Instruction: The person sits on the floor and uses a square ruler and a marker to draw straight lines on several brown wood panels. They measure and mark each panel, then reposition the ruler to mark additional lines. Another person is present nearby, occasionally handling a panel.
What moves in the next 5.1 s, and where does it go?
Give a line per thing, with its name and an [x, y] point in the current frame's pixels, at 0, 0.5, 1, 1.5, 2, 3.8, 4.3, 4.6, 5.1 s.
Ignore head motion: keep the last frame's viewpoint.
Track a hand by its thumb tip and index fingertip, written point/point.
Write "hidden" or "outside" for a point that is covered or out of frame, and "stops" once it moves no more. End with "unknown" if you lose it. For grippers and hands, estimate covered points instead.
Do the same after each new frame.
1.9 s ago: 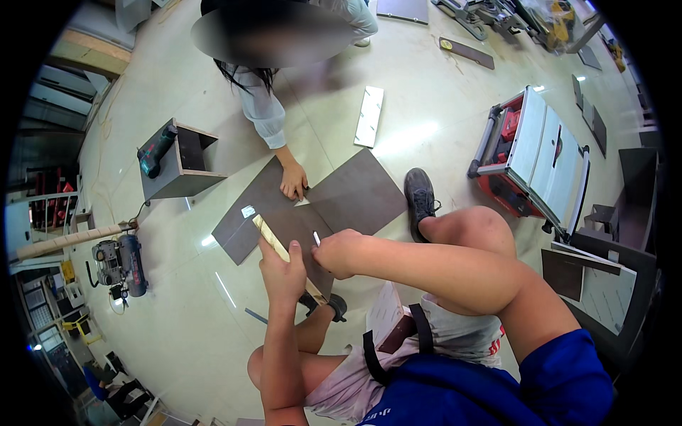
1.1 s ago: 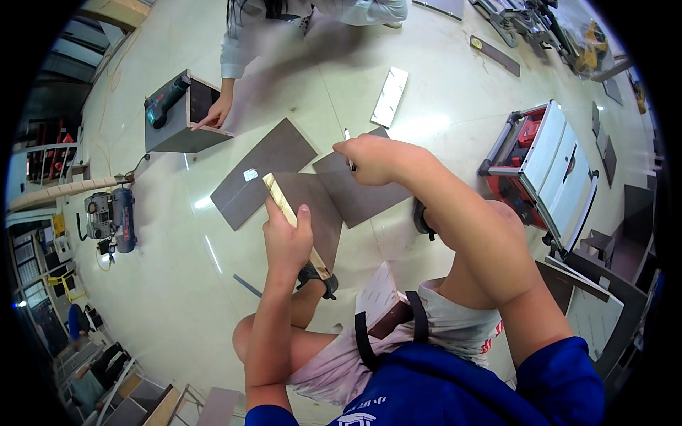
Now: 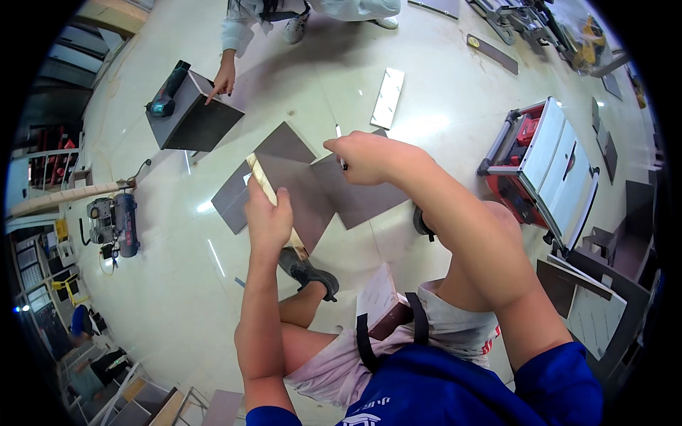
white marker pen: [341, 146] [350, 235] [330, 278] [333, 282] [331, 279] [328, 273] [328, 274] [330, 271] [343, 259]
left hand: [279, 187]/[267, 173] [286, 180]/[269, 165] [291, 185]/[268, 168] [283, 186]/[263, 171] [287, 190]/[267, 172] [295, 188]/[273, 166] [297, 194]/[275, 174] stops
right hand: [357, 167]/[334, 150] [366, 255]/[362, 252] [344, 300]/[340, 288] [350, 304]/[342, 295] [349, 303]/[340, 290] [347, 295]/[337, 283] [346, 297]/[340, 286] [347, 293]/[341, 284] [361, 284]/[357, 277]

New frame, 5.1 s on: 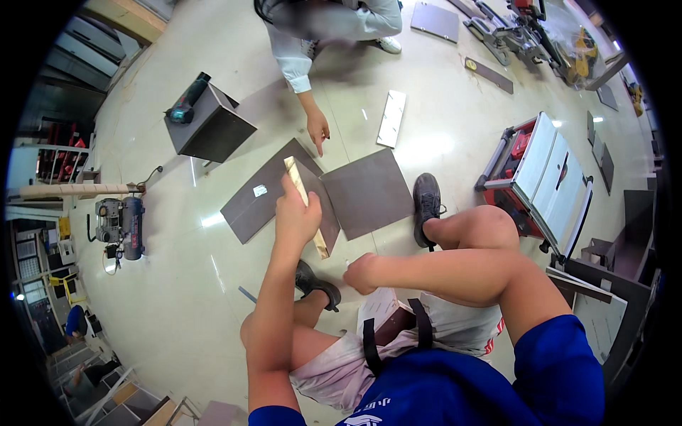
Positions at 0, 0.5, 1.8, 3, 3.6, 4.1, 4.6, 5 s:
long plain brown wood panel: [317, 199] [310, 217] [324, 211] [318, 222] [291, 239] [277, 246] [284, 239] [289, 239]
white marker pen: [348, 264] [427, 263] [528, 289] [529, 281] [529, 288] [520, 306] [526, 281] hidden
left hand: [311, 195]/[291, 175] [295, 197]/[276, 181] [323, 212]/[303, 201] [301, 215]/[289, 202] [261, 241]/[245, 234] [227, 257]/[224, 260] [234, 255]/[232, 257] [237, 249]/[236, 255]
right hand: [365, 288]/[362, 282] [423, 281]/[413, 263] [508, 295]/[524, 276] [507, 286]/[527, 264] [517, 284]/[526, 264] [508, 290]/[517, 267] [506, 289]/[520, 263] unknown

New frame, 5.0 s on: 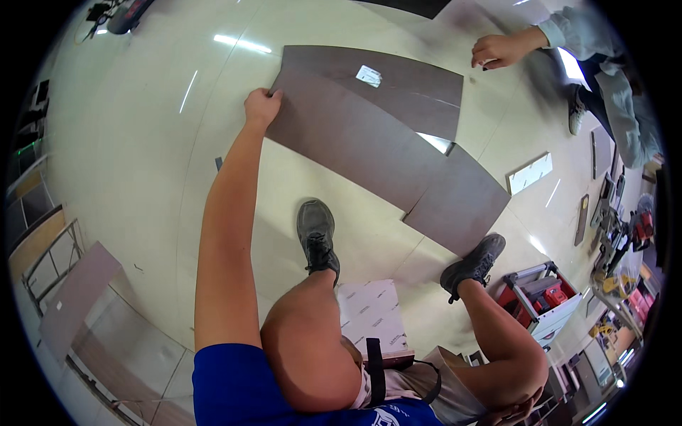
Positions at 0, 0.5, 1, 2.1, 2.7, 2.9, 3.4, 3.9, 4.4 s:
white marker pen: hidden hidden hidden [520, 417] [521, 419] [523, 416] [532, 410] hidden hidden
combination square ruler with green head: [220, 165] [220, 165] [231, 201] [451, 174] [462, 175] [465, 174] [362, 174] [279, 192] [285, 198]
left hand: [281, 91]/[270, 95] [291, 86]/[279, 82] [239, 209]/[225, 209] [418, 181]/[413, 172] [416, 183]/[410, 175] [417, 181]/[411, 174] [310, 184]/[308, 176] [260, 201]/[257, 198] [275, 106]/[258, 99]

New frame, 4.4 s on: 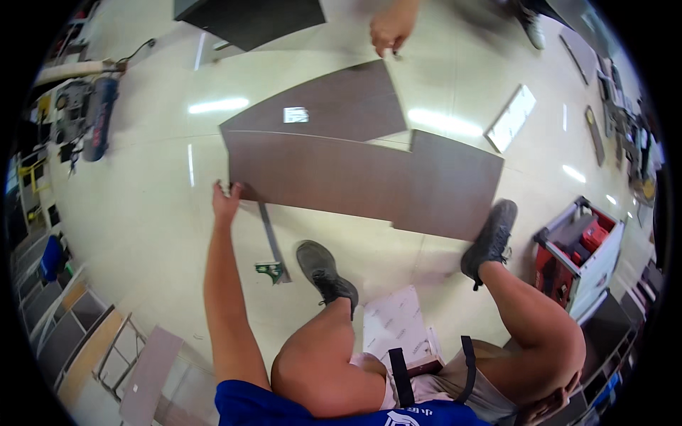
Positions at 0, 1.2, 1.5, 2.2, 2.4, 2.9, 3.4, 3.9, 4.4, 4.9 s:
long plain brown wood panel: [317, 176] [291, 210] [301, 193] [320, 158] stops
white marker pen: hidden hidden hidden hidden hidden hidden [556, 218] [448, 149] [446, 147] [444, 158]
combination square ruler with green head: [274, 247] [274, 247] [274, 247] [270, 237] [286, 242] [270, 216] [414, 172] [422, 172] [422, 169] [471, 117]
left hand: [240, 175]/[226, 173] [231, 234]/[235, 241] [235, 210]/[238, 219] [287, 232]/[275, 233] [287, 256]/[277, 255] [274, 227]/[266, 225] [388, 184]/[381, 181] [392, 189]/[383, 185] [392, 186]/[384, 184] [418, 130]/[413, 129]
right hand: [539, 392]/[549, 382] [536, 345]/[543, 334] [536, 340]/[543, 330] [547, 351]/[553, 343] [543, 366]/[549, 359] [536, 399]/[540, 394] [545, 208]/[541, 201] [442, 140]/[437, 133] [441, 137]/[437, 135] [436, 146]/[429, 154]

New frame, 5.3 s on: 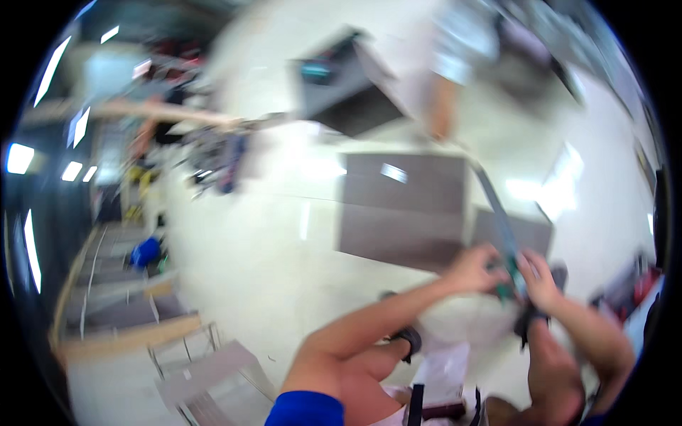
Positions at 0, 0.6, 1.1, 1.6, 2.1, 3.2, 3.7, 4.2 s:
white marker pen: [507, 270] [508, 298] [506, 329] [513, 333] [523, 330] [512, 338] stops
combination square ruler with green head: [505, 237] [506, 314] [485, 285] [482, 277] [491, 268] [490, 280] [492, 285] [490, 291]
left hand: [500, 278]/[493, 265] [497, 367]/[495, 362] [480, 339]/[480, 334] [482, 321]/[481, 318] [487, 323]/[487, 313] [478, 318]/[475, 312] stops
right hand: [513, 258]/[505, 262] [521, 349]/[510, 357] [497, 316]/[492, 323] [498, 323]/[495, 323] [506, 323]/[503, 320] [496, 329]/[487, 330] stops

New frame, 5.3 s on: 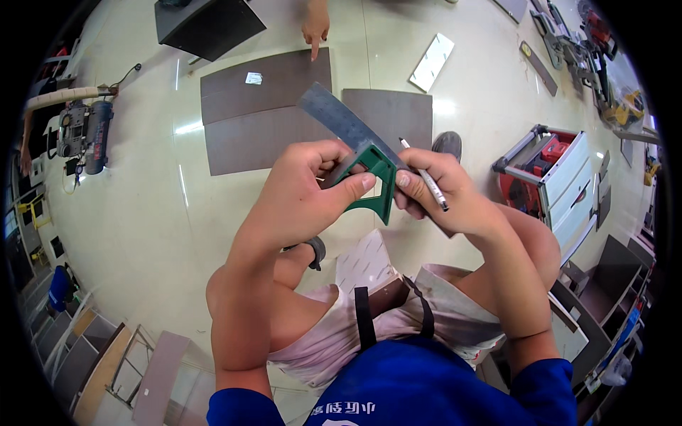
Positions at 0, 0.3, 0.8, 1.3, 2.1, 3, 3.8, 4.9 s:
white marker pen: [426, 178] [435, 175] [435, 173] [436, 178] [444, 179] stops
left hand: [366, 184]/[361, 174] [367, 176]/[361, 168] [368, 169]/[360, 169] [372, 176]/[363, 175] stops
right hand: [395, 175]/[394, 191] [395, 170]/[414, 185] [398, 171]/[414, 175] [397, 179]/[412, 186] [402, 177]/[424, 186] [401, 177]/[423, 187] [400, 177]/[426, 186] [399, 180]/[419, 188]

